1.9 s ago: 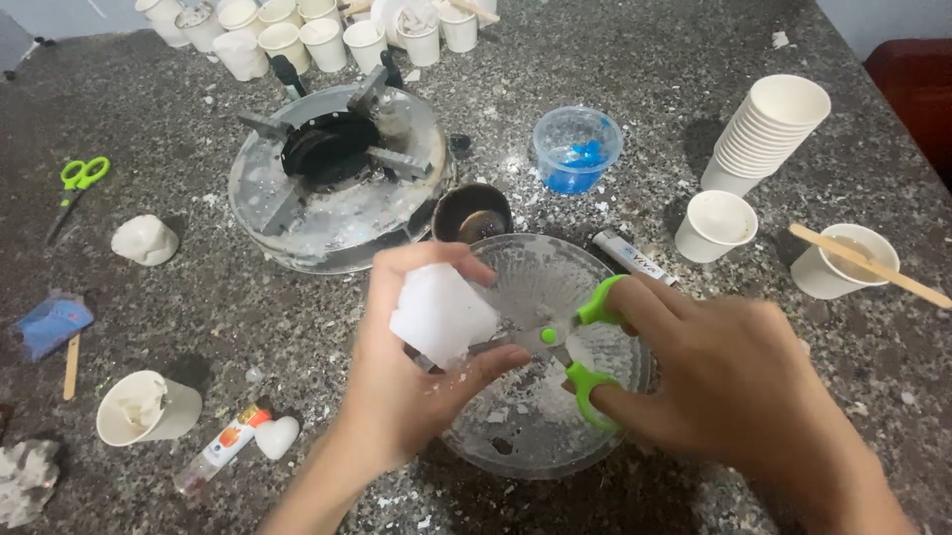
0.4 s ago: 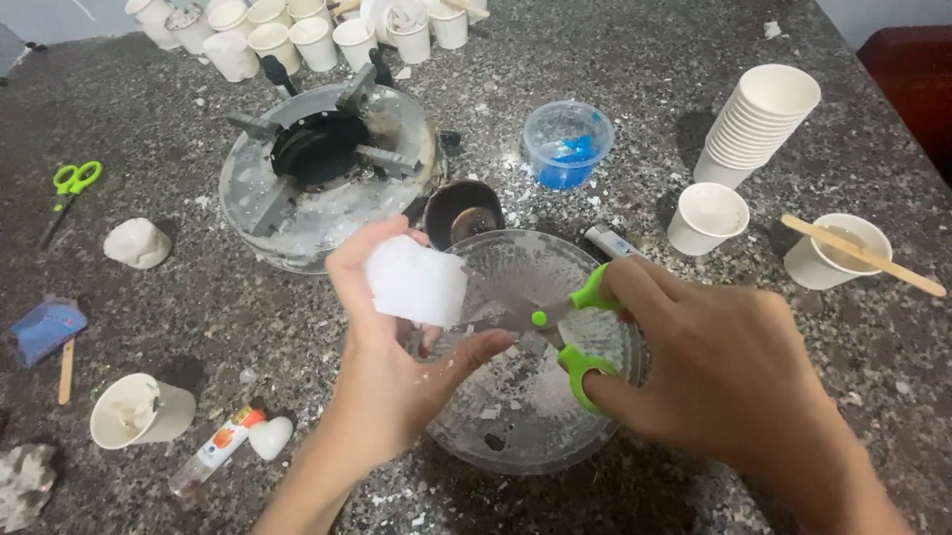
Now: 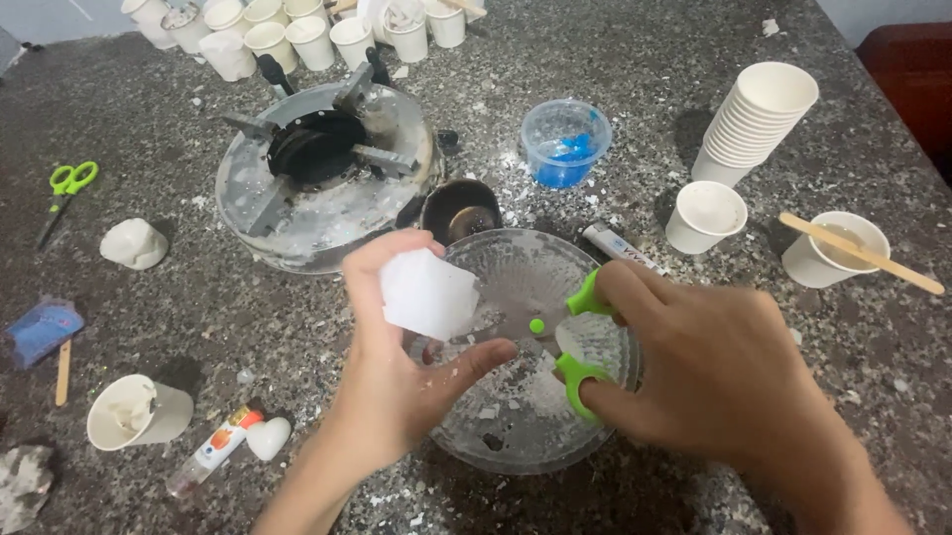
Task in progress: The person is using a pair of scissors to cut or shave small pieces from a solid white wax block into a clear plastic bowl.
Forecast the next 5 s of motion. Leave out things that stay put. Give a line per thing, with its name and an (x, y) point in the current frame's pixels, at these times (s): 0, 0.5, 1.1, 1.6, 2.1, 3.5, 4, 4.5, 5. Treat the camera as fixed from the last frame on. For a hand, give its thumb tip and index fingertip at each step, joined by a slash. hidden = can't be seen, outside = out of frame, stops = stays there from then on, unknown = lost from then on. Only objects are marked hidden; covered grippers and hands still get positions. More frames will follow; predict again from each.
white wax block: (428, 293) (400, 306) (401, 296) (417, 301) (418, 314) (400, 297) (438, 316) (410, 317) (402, 310)
left hand: (508, 353)/(422, 246) (490, 331)/(400, 252) (495, 333)/(396, 242) (511, 357)/(409, 249) (508, 351)/(411, 262) (493, 331)/(391, 246) (522, 364)/(434, 258) (519, 330)/(456, 326) (498, 318)/(396, 265)
right hand: (577, 381)/(601, 318) (577, 365)/(611, 333) (590, 352)/(622, 312) (571, 381)/(604, 322) (564, 380)/(603, 322) (591, 379)/(615, 326) (594, 385)/(614, 316) (593, 363)/(615, 327) (604, 354)/(626, 333)

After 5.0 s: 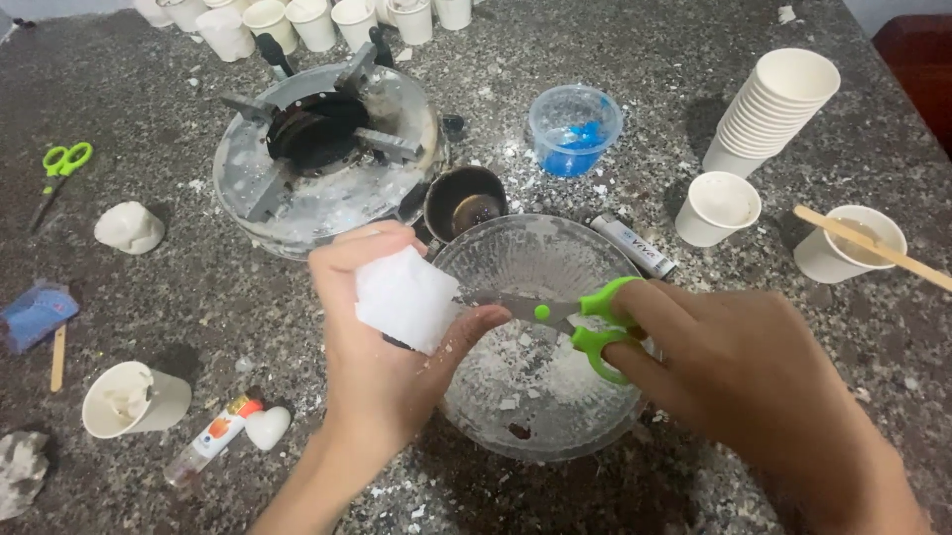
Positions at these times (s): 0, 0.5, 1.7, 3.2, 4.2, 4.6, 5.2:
white wax block: (406, 297) (416, 300) (418, 308) (414, 308) (358, 299) (386, 300) (412, 290)
green-handled scissors: (547, 314) (550, 322) (550, 328) (546, 327) (601, 259) (608, 239) (564, 291)
left hand: (505, 307)/(400, 251) (518, 350)/(420, 243) (518, 343)/(417, 249) (508, 332)/(411, 252) (447, 317)/(358, 229) (479, 329)/(402, 238) (505, 346)/(420, 237)
right hand: (611, 345)/(635, 325) (598, 366)/(620, 303) (602, 376)/(635, 334) (603, 360)/(635, 338) (629, 308)/(652, 306) (648, 296)/(673, 269) (618, 335)/(623, 298)

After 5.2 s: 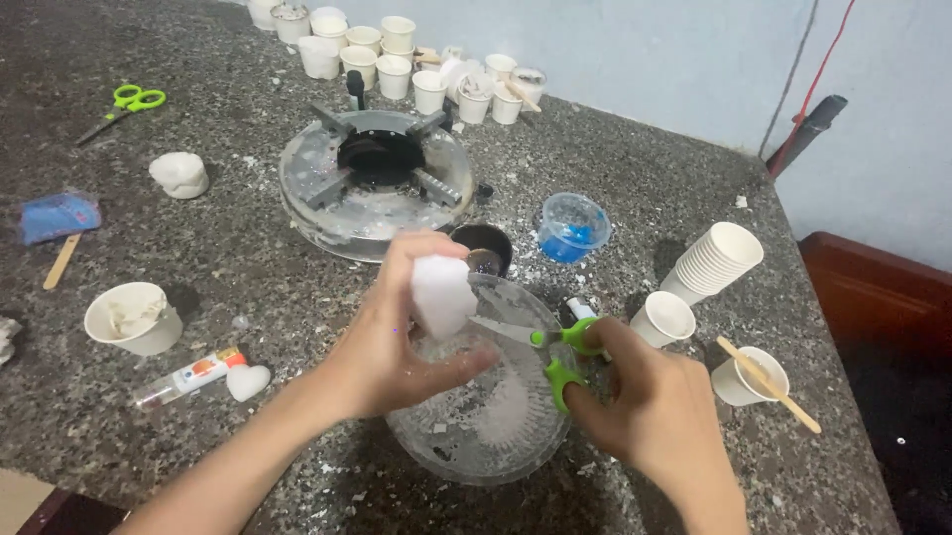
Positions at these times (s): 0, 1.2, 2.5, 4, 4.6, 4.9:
white wax block: (442, 294) (446, 308) (438, 309) (430, 311) (420, 309) (419, 296)
green-handled scissors: (541, 340) (536, 350) (542, 353) (525, 362) (534, 357) (537, 346)
left hand: (493, 360)/(464, 257) (485, 346)/(466, 293) (493, 357)/(450, 276) (485, 373)/(443, 280) (480, 351)/(440, 279) (479, 361)/(433, 262)
right hand: (572, 387)/(584, 358) (562, 401)/(587, 372) (573, 406)/(594, 378) (539, 410)/(581, 394) (571, 399)/(587, 375) (572, 388)/(588, 377)

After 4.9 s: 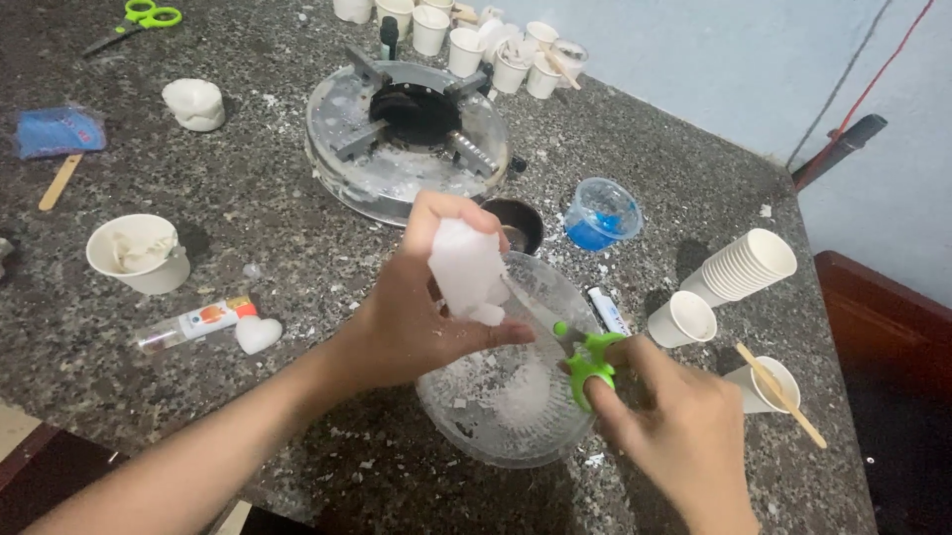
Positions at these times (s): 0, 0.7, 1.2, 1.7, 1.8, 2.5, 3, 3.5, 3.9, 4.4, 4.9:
white wax block: (467, 267) (469, 242) (484, 262) (487, 271) (487, 269) (471, 259) (475, 274) (476, 246) (484, 246) (487, 270) (492, 296)
green-handled scissors: (564, 333) (589, 326) (567, 333) (565, 335) (565, 337) (561, 338) (554, 338) (573, 331) (588, 319) (609, 309) (572, 349)
left hand: (524, 344)/(486, 233) (519, 342)/(482, 196) (524, 350)/(495, 215) (528, 343)/(511, 229) (524, 340)/(506, 224) (524, 332)/(493, 223) (525, 326)/(501, 230) (512, 295)/(463, 159) (506, 283)/(520, 233) (526, 317)/(521, 229) (488, 314)/(534, 242)
right hand: (596, 379)/(614, 370) (591, 382)/(629, 354) (565, 391)/(608, 346) (562, 388)/(611, 358) (563, 389)/(615, 359) (577, 393)/(604, 371) (589, 382)/(607, 375) (595, 386)/(619, 372) (600, 372)/(623, 357) (609, 363)/(642, 364) (571, 412)/(621, 388)

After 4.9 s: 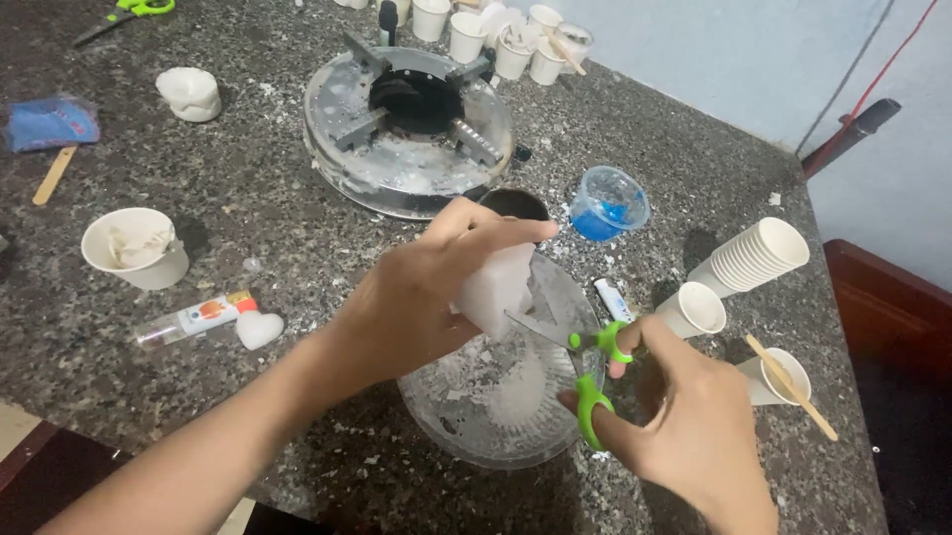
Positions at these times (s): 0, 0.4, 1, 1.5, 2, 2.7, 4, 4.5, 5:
white wax block: (495, 288) (498, 299) (484, 293) (466, 297) (476, 287) (483, 274) (478, 268) (492, 278) (492, 282)
green-handled scissors: (577, 342) (564, 349) (557, 345) (559, 342) (566, 339) stops
left hand: (491, 307)/(539, 233) (525, 366)/(550, 270) (527, 347)/(539, 269) (524, 331)/(523, 279) (536, 353)/(530, 263) (537, 343)/(514, 227) (527, 350)/(496, 216) (536, 361)/(514, 231) (541, 359)/(513, 244)
right hand: (576, 407)/(627, 382) (557, 411)/(605, 378) (555, 405)/(607, 379) (591, 395)/(610, 379) (575, 384)/(605, 385) (556, 397)/(607, 370) (558, 399)/(610, 372) (554, 405)/(611, 355) (558, 407)/(611, 351)

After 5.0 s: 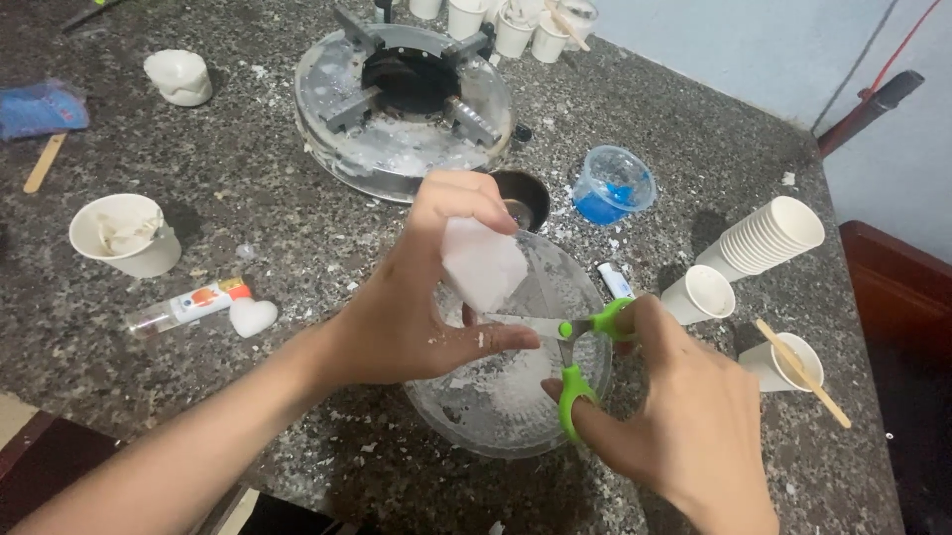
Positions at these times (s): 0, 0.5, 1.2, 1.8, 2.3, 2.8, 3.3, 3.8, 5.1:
white wax block: (483, 265) (487, 269) (476, 278) (469, 280) (465, 279) (461, 282) (466, 273) (472, 260) (479, 271)
left hand: (536, 345)/(505, 224) (534, 347)/(512, 242) (526, 347)/(506, 246) (525, 342)/(500, 245) (525, 336)/(494, 244) (526, 340)/(494, 245) (529, 333)/(496, 237) (527, 357)/(496, 213) (531, 350)/(502, 246)
right hand: (558, 395)/(613, 337) (563, 400)/(617, 355) (554, 395)/(615, 364) (557, 393)/(610, 357) (561, 388)/(612, 366) (568, 385)/(612, 371) (568, 382)/(617, 353) (559, 395)/(616, 347) (558, 411)/(610, 364)

